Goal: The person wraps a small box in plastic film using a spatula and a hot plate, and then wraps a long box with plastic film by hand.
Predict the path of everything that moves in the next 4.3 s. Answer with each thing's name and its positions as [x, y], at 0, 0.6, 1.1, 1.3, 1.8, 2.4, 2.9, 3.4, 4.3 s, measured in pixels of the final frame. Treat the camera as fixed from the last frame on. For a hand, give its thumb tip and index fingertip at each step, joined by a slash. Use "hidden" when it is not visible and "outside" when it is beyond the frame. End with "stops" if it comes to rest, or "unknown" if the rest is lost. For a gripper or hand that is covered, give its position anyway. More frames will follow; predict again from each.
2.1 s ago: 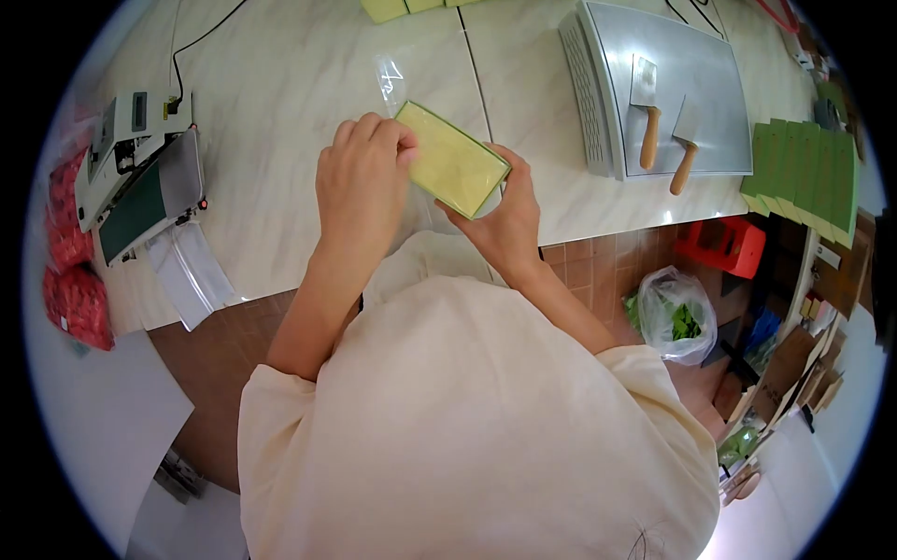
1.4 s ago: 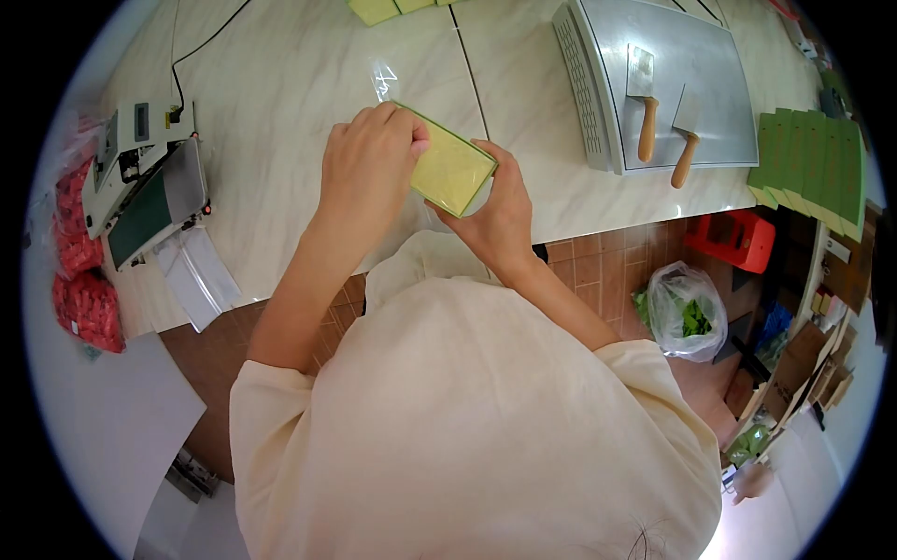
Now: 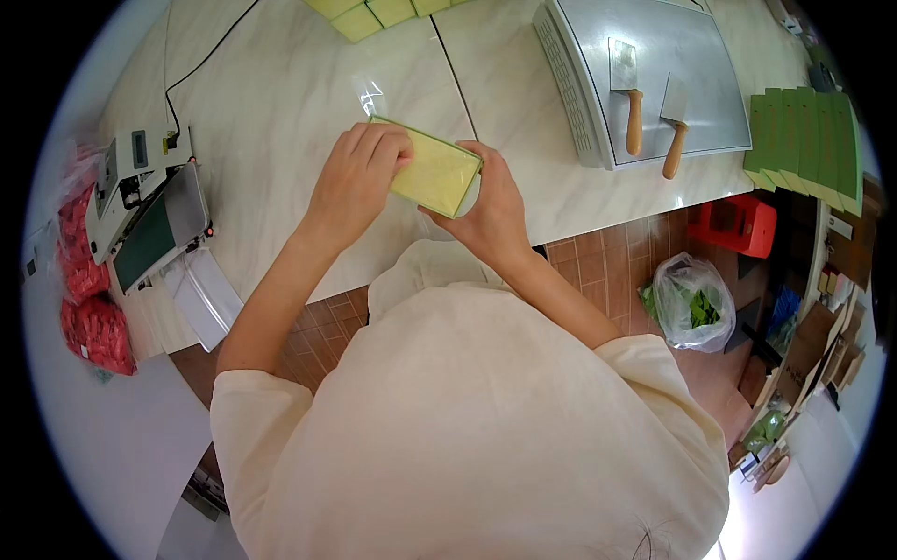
long green box with yellow ends: [432, 169] [428, 167] [427, 166] [423, 163] [419, 156] [424, 145] [383, 201] [367, 308] [374, 310]
clear plastic film wrapper: [432, 169] [428, 167] [427, 166] [423, 163] [419, 156] [424, 145] [390, 190] [393, 307] [399, 307]
left hand: [400, 159]/[398, 151] [401, 164]/[406, 150] [399, 164]/[401, 159] [395, 170]/[394, 169] [374, 184]/[374, 185] [304, 166]/[313, 163] [369, 210]/[347, 140] [370, 314]/[398, 210] [373, 331]/[407, 231]
right hand: [428, 207]/[464, 145] [433, 205]/[459, 136] [434, 203]/[460, 136] [434, 202]/[460, 134] [439, 195]/[464, 125] [442, 186]/[462, 113] [415, 225]/[450, 140] [347, 252]/[342, 242] [416, 306]/[403, 293]

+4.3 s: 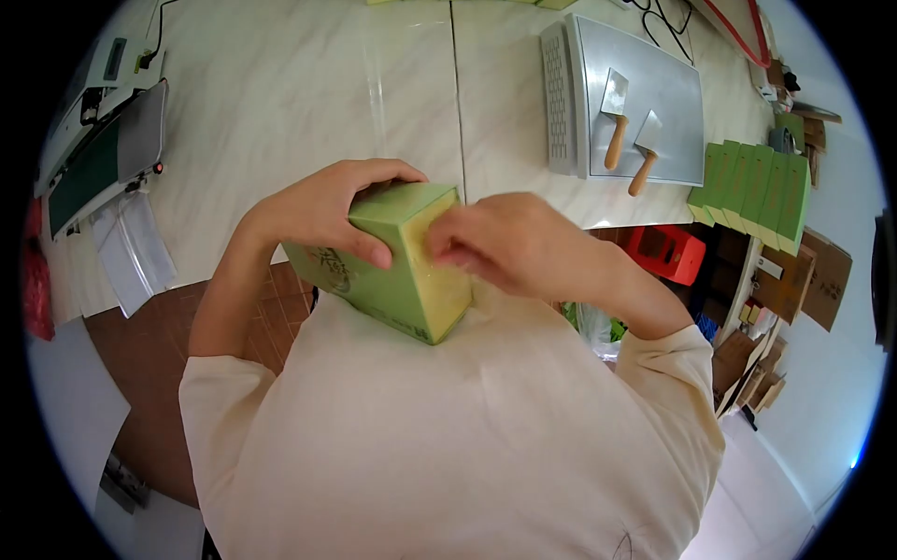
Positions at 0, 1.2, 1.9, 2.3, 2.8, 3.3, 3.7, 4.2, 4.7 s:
long green box with yellow ends: [390, 260] [377, 232] [378, 223] [379, 228] [388, 244] [416, 184] [443, 166] [492, 164] [478, 167]
clear plastic film wrapper: [421, 260] [419, 227] [425, 220] [421, 225] [433, 245] [416, 181] [443, 166] [492, 164] [478, 167]
left hand: [390, 283]/[423, 188] [426, 263]/[392, 184] [423, 243]/[394, 173] [415, 249]/[388, 184] [417, 281]/[402, 202] [398, 228]/[350, 145] [426, 214]/[370, 135] [477, 209]/[427, 133] [467, 203]/[428, 127]
right hand: [447, 259]/[441, 241] [448, 234]/[458, 226] [458, 238]/[463, 236] [450, 238]/[462, 235] [498, 189]/[509, 189] [508, 160]/[504, 162] [573, 193]/[569, 194] [622, 234]/[613, 236] [559, 224]/[560, 230]

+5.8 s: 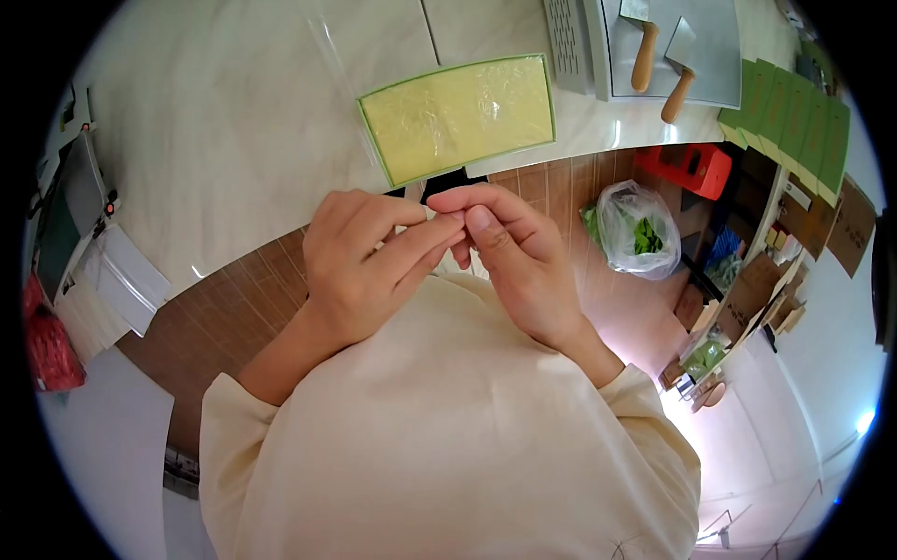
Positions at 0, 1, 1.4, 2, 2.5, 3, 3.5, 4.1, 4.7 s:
long green box with yellow ends: [457, 119] [457, 119] [457, 119] [434, 128] [426, 126] [380, 98] [408, 121] stops
clear plastic film wrapper: [457, 119] [457, 119] [457, 119] [434, 128] [426, 126] [380, 98] [408, 121] [412, 128] [418, 114]
left hand: [441, 234]/[449, 223] [403, 171]/[392, 157] [429, 172]/[401, 151] [427, 162]/[407, 175] [412, 134]/[415, 152] [390, 119]/[367, 120] [383, 130]/[318, 90] [370, 102]/[382, 54] [308, 89]/[330, 77]
right hand: [474, 207]/[430, 205] [602, 176]/[580, 207] [560, 34]/[557, 75] [433, 50]/[481, 69] [416, 58]/[460, 67] [422, 111]/[456, 108] [425, 99]/[462, 99] [407, 101]/[444, 99] [452, 112]/[483, 126]

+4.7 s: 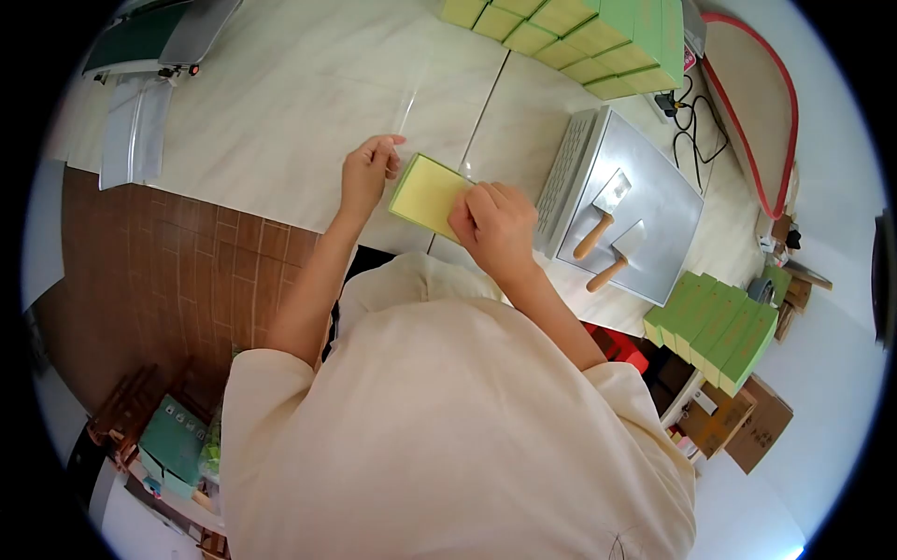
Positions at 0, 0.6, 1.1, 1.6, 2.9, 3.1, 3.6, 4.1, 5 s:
long green box with yellow ends: [432, 196] [459, 207] [473, 196] [476, 197] [424, 173] [443, 186] [481, 217] [494, 215] [313, 120]
clear plastic film wrapper: [442, 193] [478, 206] [524, 203] [548, 222] [515, 211] [486, 217] [490, 210] [458, 228] [355, 200]
left hand: [386, 135]/[400, 139] [455, 217]/[470, 139] [463, 239]/[463, 167] [486, 240]/[439, 173] [430, 203]/[356, 161] [441, 218]/[380, 164] [480, 230]/[452, 164] [496, 227]/[480, 150] [205, 181]/[222, 156]
right hand: [461, 202]/[474, 216] [492, 203]/[504, 220] [543, 213]/[530, 220] [575, 228]/[566, 233] [544, 214]/[535, 229] [510, 211]/[502, 226] [505, 200]/[496, 215] [453, 246]/[450, 255] [346, 223]/[361, 203]

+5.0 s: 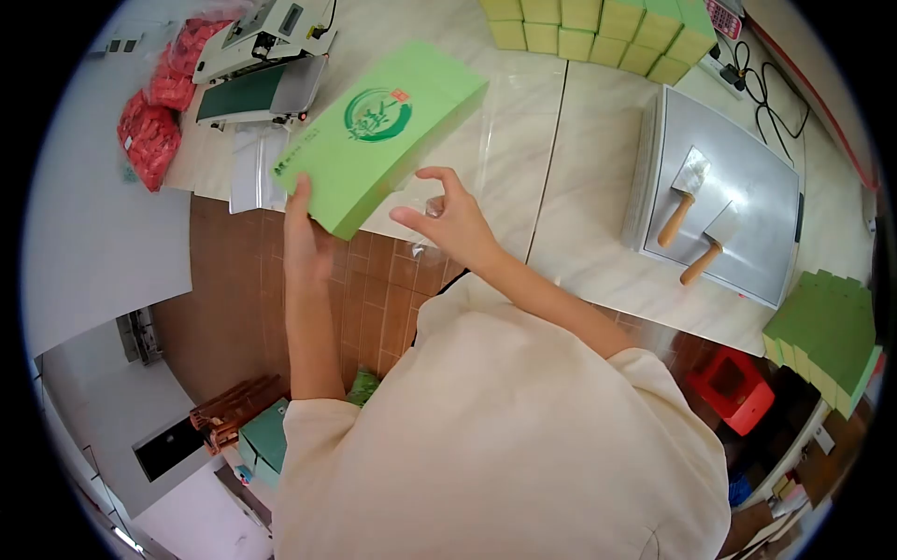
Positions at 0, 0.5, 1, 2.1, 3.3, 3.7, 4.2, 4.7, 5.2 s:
long green box with yellow ends: [378, 133] [381, 140] [391, 141] [406, 197] [418, 218] [418, 225] [364, 182] [467, 120] [461, 112]
clear plastic film wrapper: [418, 189] [400, 148] [414, 153] [401, 193] [450, 166] [518, 178] [545, 212] [538, 298] [617, 360]
left hand: [298, 173]/[317, 164] [302, 190]/[327, 178] [307, 192]/[330, 181] [362, 214]/[304, 189] [401, 248]/[325, 200] [356, 265]/[307, 220] [267, 191]/[267, 178] [437, 106]/[416, 62] [573, 252]/[603, 190]
right hand: [406, 203]/[422, 190] [481, 161]/[483, 168] [413, 184]/[427, 183] [397, 203]/[395, 178] [455, 151]/[462, 146] [555, 152]/[551, 155] [622, 197]/[615, 196] [606, 265]/[606, 264] [673, 393]/[664, 385]

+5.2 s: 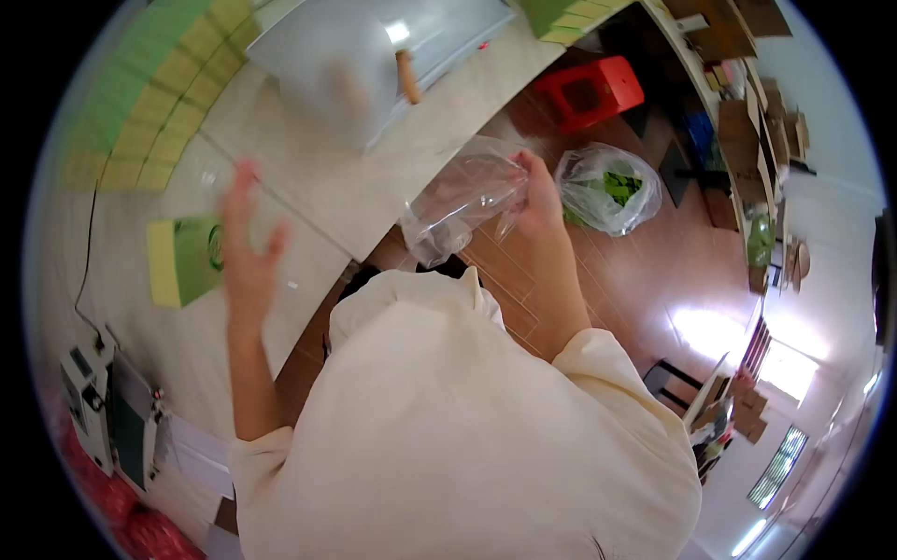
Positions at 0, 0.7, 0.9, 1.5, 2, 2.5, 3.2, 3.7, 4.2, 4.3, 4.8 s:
clear plastic film wrapper: [462, 200] [663, 142] [661, 104] [679, 67] [693, 67] [614, 15] hidden hidden hidden hidden hidden
left hand: [291, 216]/[249, 164] [655, 136]/[651, 129] [651, 102]/[649, 105] [676, 69]/[676, 71] [698, 67]/[685, 59] [614, 10]/[616, 13] [558, 1]/[557, 3] [581, 6]/[577, 4] [599, 89]/[591, 90] [595, 88]/[587, 90] [597, 101]/[590, 101]
right hand: [527, 150]/[513, 158] [664, 133]/[668, 130] [671, 99]/[683, 99] [682, 70]/[690, 66] [691, 71]/[695, 65] [667, 106]/[660, 109] [634, 136]/[629, 138] [634, 126]/[628, 127] [651, 134]/[646, 136] [653, 141]/[649, 146] [660, 101]/[656, 103]

